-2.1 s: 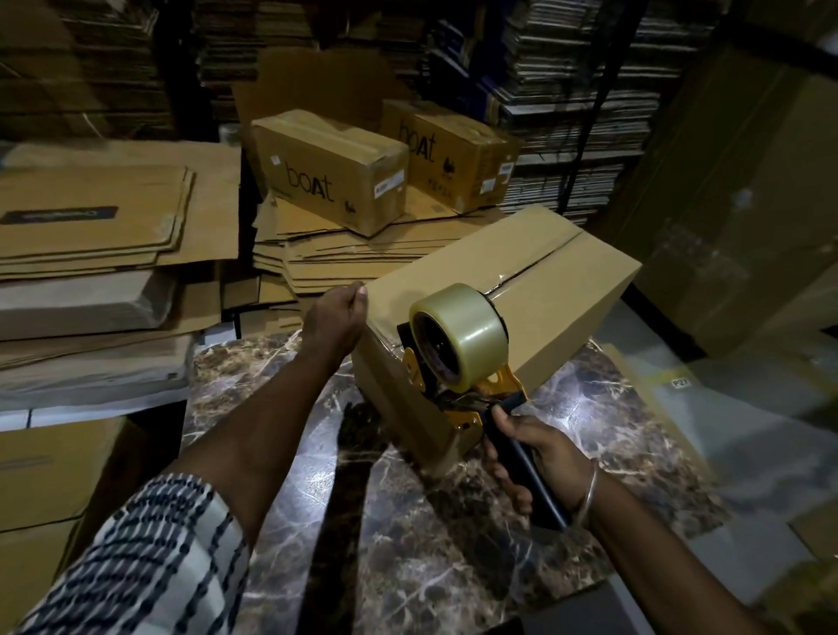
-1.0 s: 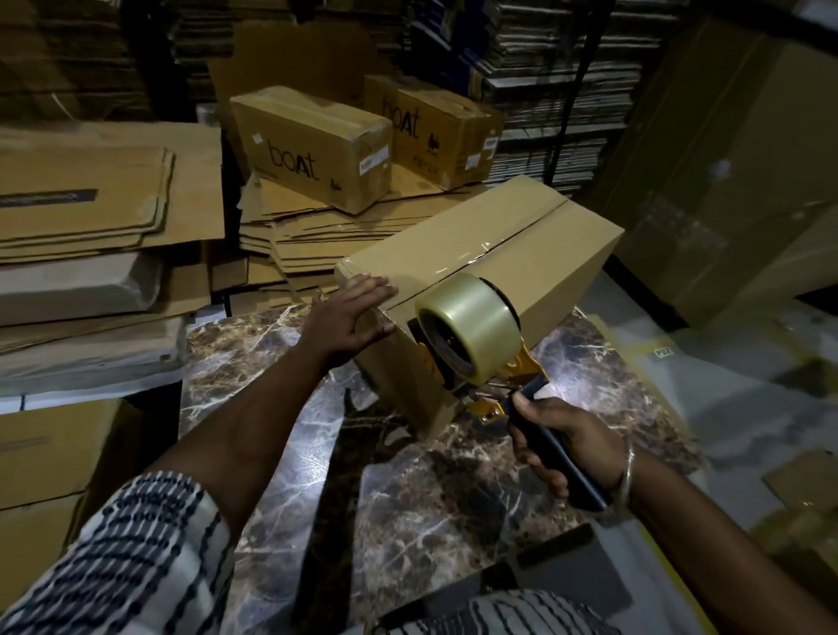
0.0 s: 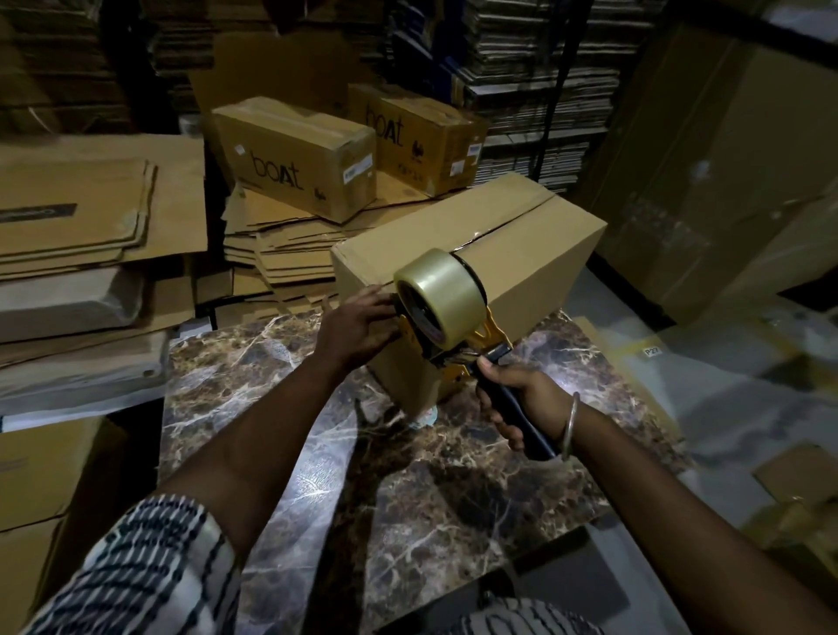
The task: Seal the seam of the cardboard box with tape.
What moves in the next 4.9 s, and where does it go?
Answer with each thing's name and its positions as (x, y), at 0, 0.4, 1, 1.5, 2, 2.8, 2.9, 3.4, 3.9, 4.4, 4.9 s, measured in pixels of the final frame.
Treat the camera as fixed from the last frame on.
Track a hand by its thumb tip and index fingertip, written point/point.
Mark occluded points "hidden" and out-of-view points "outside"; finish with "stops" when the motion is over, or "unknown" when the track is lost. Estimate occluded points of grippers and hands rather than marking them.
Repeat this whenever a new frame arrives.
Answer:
yellow and black tape dispenser with clear tape roll: (453, 334) (470, 366) (469, 370) (487, 399) (501, 419) (491, 400) (489, 396) (520, 389) (554, 364) (563, 333) (540, 263)
plain brown cardboard box: (477, 262) (468, 267) (469, 268) (471, 267) (478, 270) (487, 262) (488, 260) (498, 256) (499, 257) (498, 257) (476, 298)
left hand: (399, 328)/(399, 316) (400, 328)/(407, 308) (409, 339)/(420, 316) (416, 335)/(428, 311) (446, 339)/(447, 310) (442, 341)/(465, 336) (442, 341)/(464, 338) (454, 347)/(456, 350) (453, 348)/(450, 339) (455, 343)/(478, 278) (415, 367)/(447, 309)
right hand: (472, 363)/(488, 406) (494, 405)/(505, 439) (487, 406)/(491, 437) (510, 444)/(509, 468) (524, 467)/(516, 485) (517, 445)/(508, 471) (515, 440)/(507, 467) (540, 429)/(524, 458) (573, 396)/(548, 427) (580, 364)/(557, 398) (562, 291)/(529, 335)

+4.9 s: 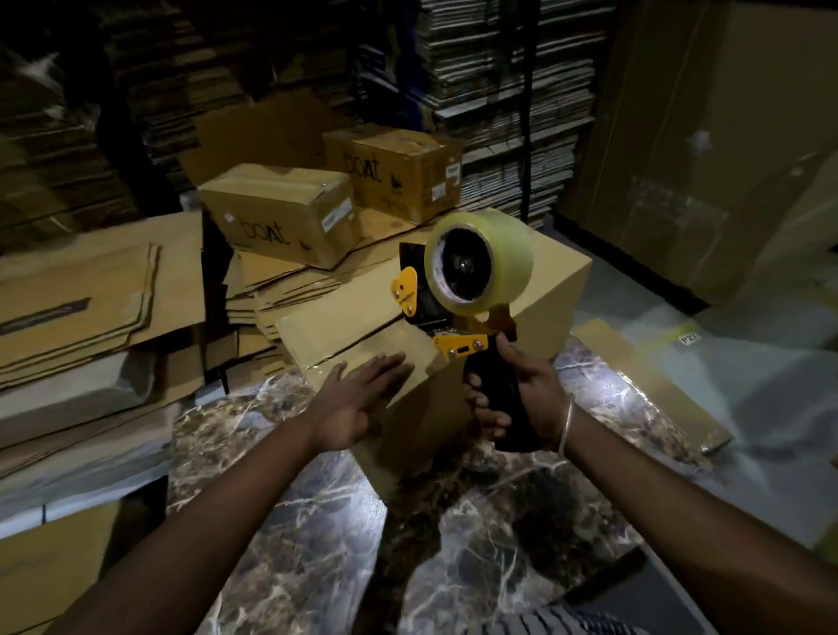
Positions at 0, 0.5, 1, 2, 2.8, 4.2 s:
yellow and black tape dispenser with clear tape roll: (469, 312) (350, 312) (338, 333) (324, 340) (417, 287) (532, 243)
plain brown cardboard box: (426, 348) (418, 379) (421, 374) (418, 378) (414, 370) (414, 370)
left hand: (381, 425)/(407, 359) (308, 494)/(322, 439) (221, 473)/(220, 446) (223, 477)/(231, 449) (335, 319)/(377, 325) (478, 281)/(493, 280)
right hand: (492, 341)/(473, 388) (375, 331)/(365, 383) (357, 350)/(351, 400) (355, 353)/(346, 406) (449, 295)/(452, 344) (562, 257)/(552, 303)

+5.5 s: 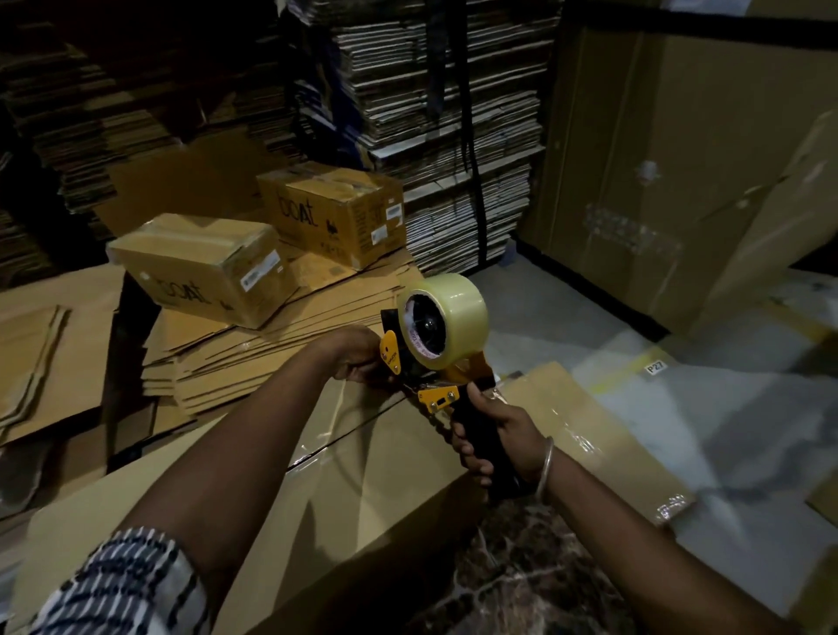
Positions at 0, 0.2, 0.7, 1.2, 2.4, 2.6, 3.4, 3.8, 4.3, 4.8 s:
yellow and black tape dispenser with clear tape roll: (443, 365) (449, 363) (451, 345) (447, 352) (420, 335) (421, 340) (455, 375) (452, 366) (484, 404) (467, 395)
plain brown cardboard box: (301, 504) (301, 504) (301, 504) (301, 504) (301, 504) (301, 504) (282, 491) (274, 478) (270, 476) (256, 480)
left hand: (375, 364)/(376, 370) (383, 339)/(377, 347) (392, 314)/(387, 321) (390, 315)/(388, 321) (364, 317)/(361, 336) (366, 318)/(362, 333) (391, 348)/(388, 334) (379, 343)/(377, 325) (389, 352)/(403, 326) (414, 374)/(408, 372)
right hand: (463, 385)/(457, 437) (470, 384)/(464, 435) (464, 365)/(458, 416) (459, 374)/(453, 424) (432, 349)/(435, 399) (438, 354)/(442, 403) (484, 397)/(487, 450) (478, 384)/(486, 435) (527, 439)/(528, 487) (501, 426)/(508, 473)

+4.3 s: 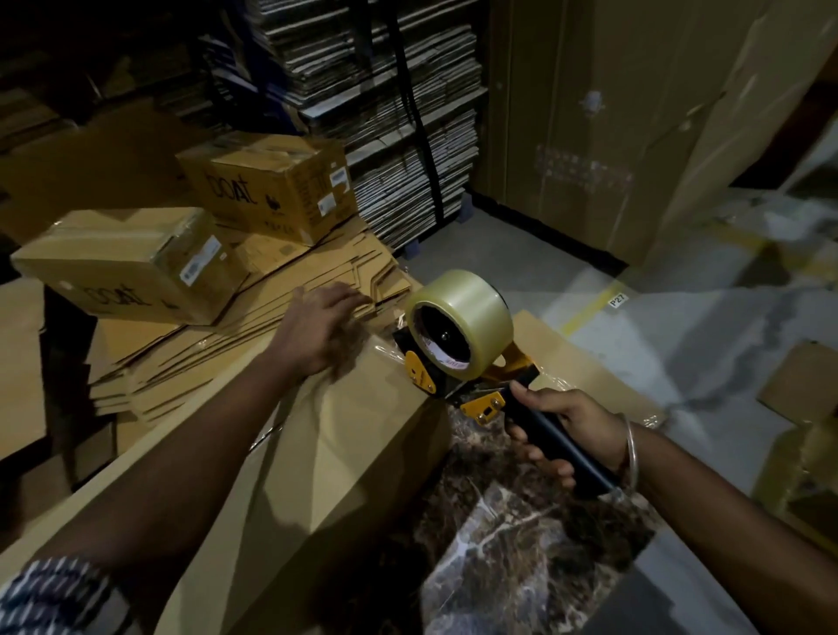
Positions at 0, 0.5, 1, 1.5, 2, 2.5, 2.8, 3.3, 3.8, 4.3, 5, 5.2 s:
yellow and black tape dispenser with clear tape roll: (463, 367) (445, 356) (454, 404) (476, 423) (469, 419) (457, 435) (454, 437) (466, 414) stops
plain brown cardboard box: (249, 478) (225, 502) (187, 534) (190, 548) (170, 605) (207, 603) (219, 594) (228, 572) (187, 589) (176, 589) (157, 564) (154, 559)
left hand: (355, 326)/(366, 296) (386, 346)/(379, 344) (360, 353)/(379, 329) (388, 357)/(394, 342) (396, 422)/(400, 404) (409, 476)/(416, 459) (401, 490)/(413, 439) (398, 483)/(402, 448) (359, 446)/(377, 434) (340, 402)/(299, 374) (287, 372)/(278, 351) (292, 344)/(285, 337)
right hand: (513, 395)/(520, 442) (485, 386)/(498, 431) (495, 443)/(517, 485) (500, 475)/(506, 482) (489, 459)/(505, 440) (476, 472)/(489, 445) (479, 472)/(503, 431) (360, 391)/(354, 368) (349, 399)/(339, 379) (355, 385)/(330, 395) (300, 369)/(313, 351) (302, 373)/(317, 348)

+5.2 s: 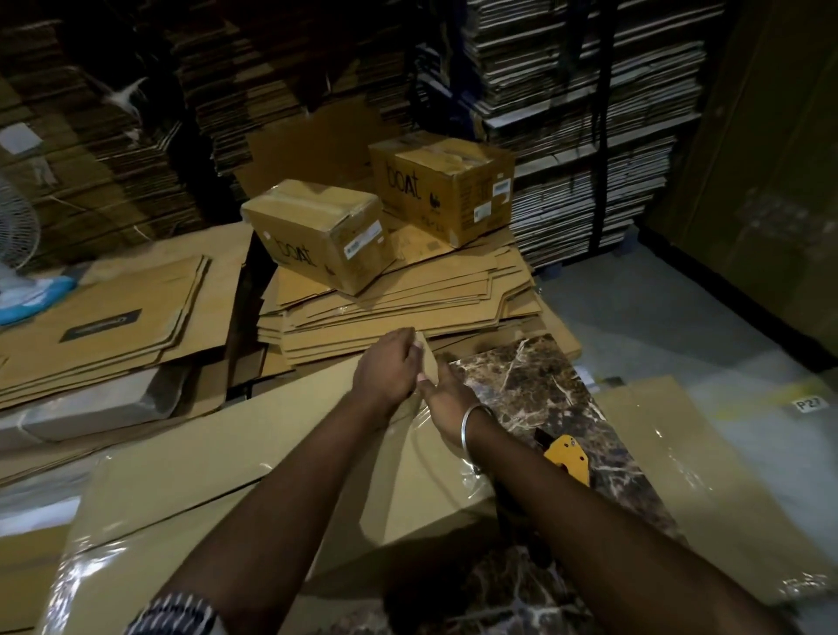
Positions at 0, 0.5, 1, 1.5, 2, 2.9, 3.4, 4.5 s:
plain brown cardboard box: (281, 495) (285, 490) (292, 488) (289, 502) (288, 521) (238, 550) (242, 541) (245, 541)
left hand: (418, 341)/(413, 332) (435, 328)/(421, 343) (437, 335)/(420, 341) (439, 351)/(427, 348) (435, 358)/(452, 338) (265, 550)/(277, 485) (223, 588)/(246, 533) (222, 525)/(236, 526)
right hand: (419, 371)/(438, 351) (424, 372)/(440, 363) (431, 379)/(438, 367) (418, 391)/(424, 376) (425, 399)/(429, 400) (412, 412)/(420, 412) (395, 438)/(413, 422) (385, 434)/(394, 446)

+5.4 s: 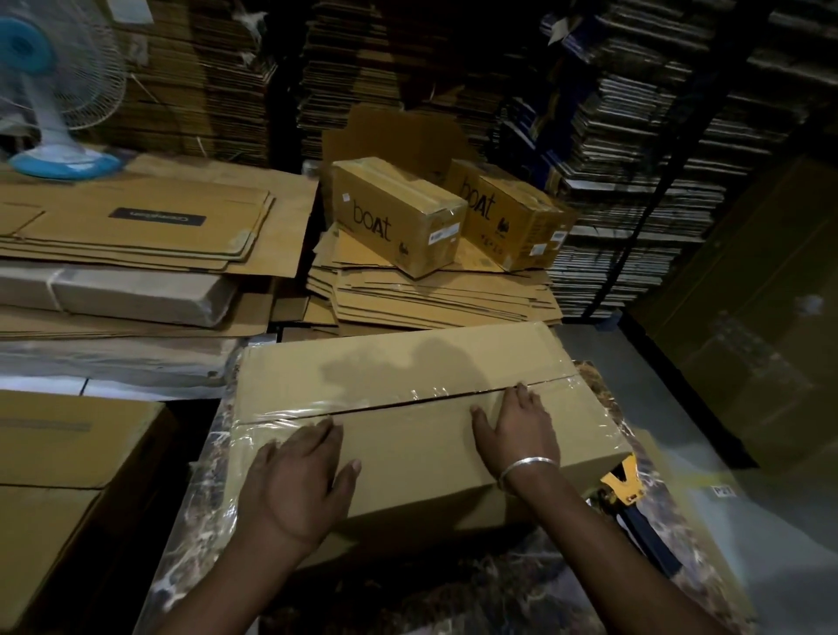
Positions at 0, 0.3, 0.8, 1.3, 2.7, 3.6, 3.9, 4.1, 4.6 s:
plain brown cardboard box: (419, 432) (427, 430) (433, 431) (439, 427) stops
left hand: (352, 468)/(334, 442) (349, 475)/(335, 439) (330, 474)/(326, 432) (292, 472)/(258, 413) (223, 543)/(218, 497) (254, 441)/(233, 410) (237, 426)/(248, 429) (247, 396)/(239, 379) (273, 370)/(247, 341)
right hand: (478, 404)/(511, 387) (455, 411)/(505, 389) (359, 452)/(387, 415) (320, 461)/(342, 416) (222, 565)/(247, 449) (255, 508)/(263, 419) (257, 504)/(272, 418) (261, 495)/(275, 414) (268, 484)/(283, 409)

